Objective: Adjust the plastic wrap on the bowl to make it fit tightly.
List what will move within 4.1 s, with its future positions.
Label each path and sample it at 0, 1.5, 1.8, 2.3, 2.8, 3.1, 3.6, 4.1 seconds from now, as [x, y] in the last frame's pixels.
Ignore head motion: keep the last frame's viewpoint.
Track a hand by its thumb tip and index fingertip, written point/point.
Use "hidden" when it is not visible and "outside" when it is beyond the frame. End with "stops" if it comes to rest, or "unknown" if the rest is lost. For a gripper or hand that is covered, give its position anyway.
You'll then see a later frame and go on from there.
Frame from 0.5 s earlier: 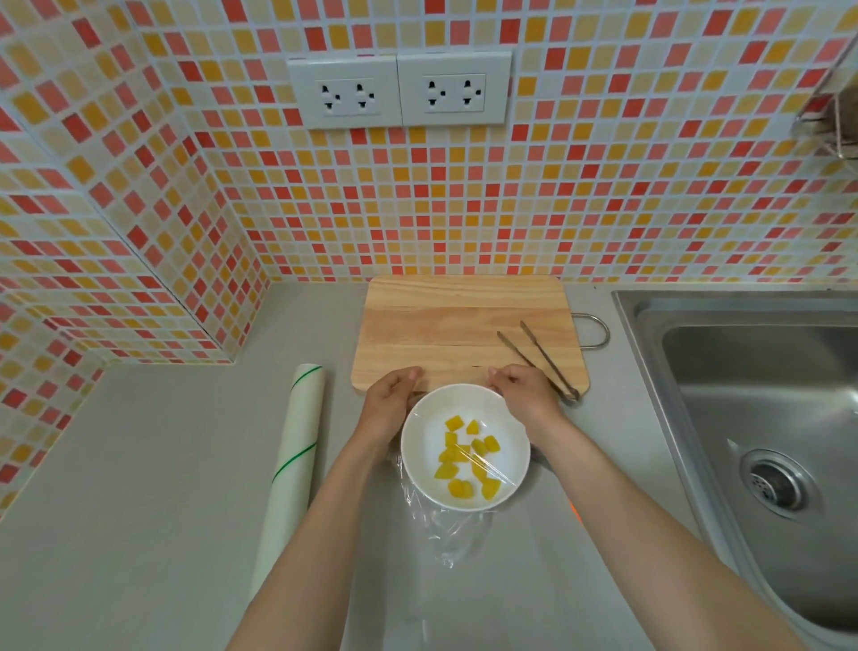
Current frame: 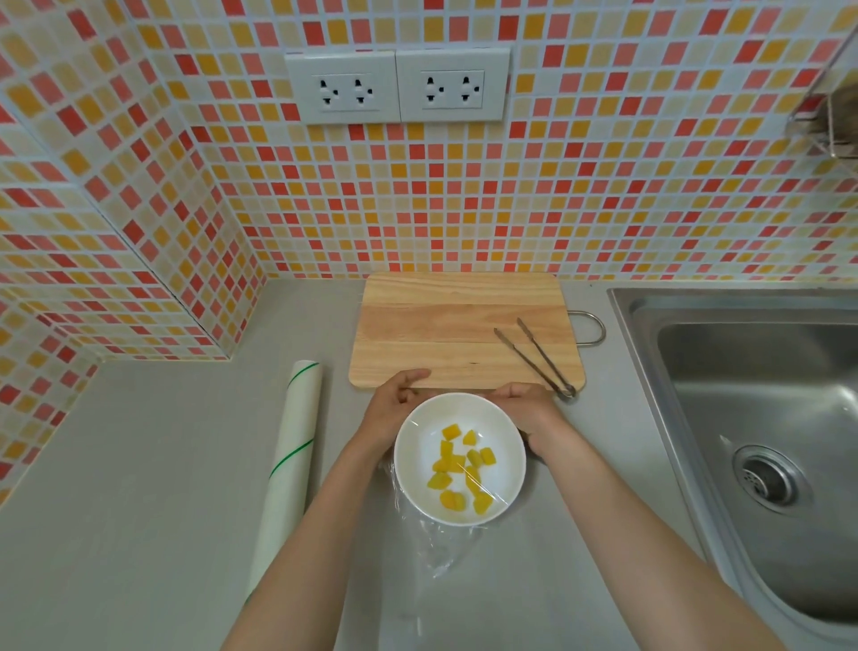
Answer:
white bowl of yellow fruit pieces: [460, 458] [454, 454] [452, 446] [451, 443] [455, 438] [452, 437] [457, 436] [458, 448]
clear plastic wrap sheet: [454, 478] [454, 453] [452, 446] [451, 443] [455, 438] [452, 437] [457, 437] [458, 450]
left hand: [434, 398]/[428, 375] [371, 431]/[408, 408] [356, 446]/[402, 421] [379, 449]/[401, 423] [389, 444]/[396, 416] [396, 454]/[397, 425] [378, 384]/[412, 368] [364, 403]/[378, 385]
right hand: [472, 400]/[487, 403] [526, 402]/[480, 392] [546, 412]/[491, 399] [515, 404]/[490, 389] [530, 409]/[493, 405] [520, 396]/[487, 406] [524, 433]/[534, 406] [541, 394]/[524, 366]

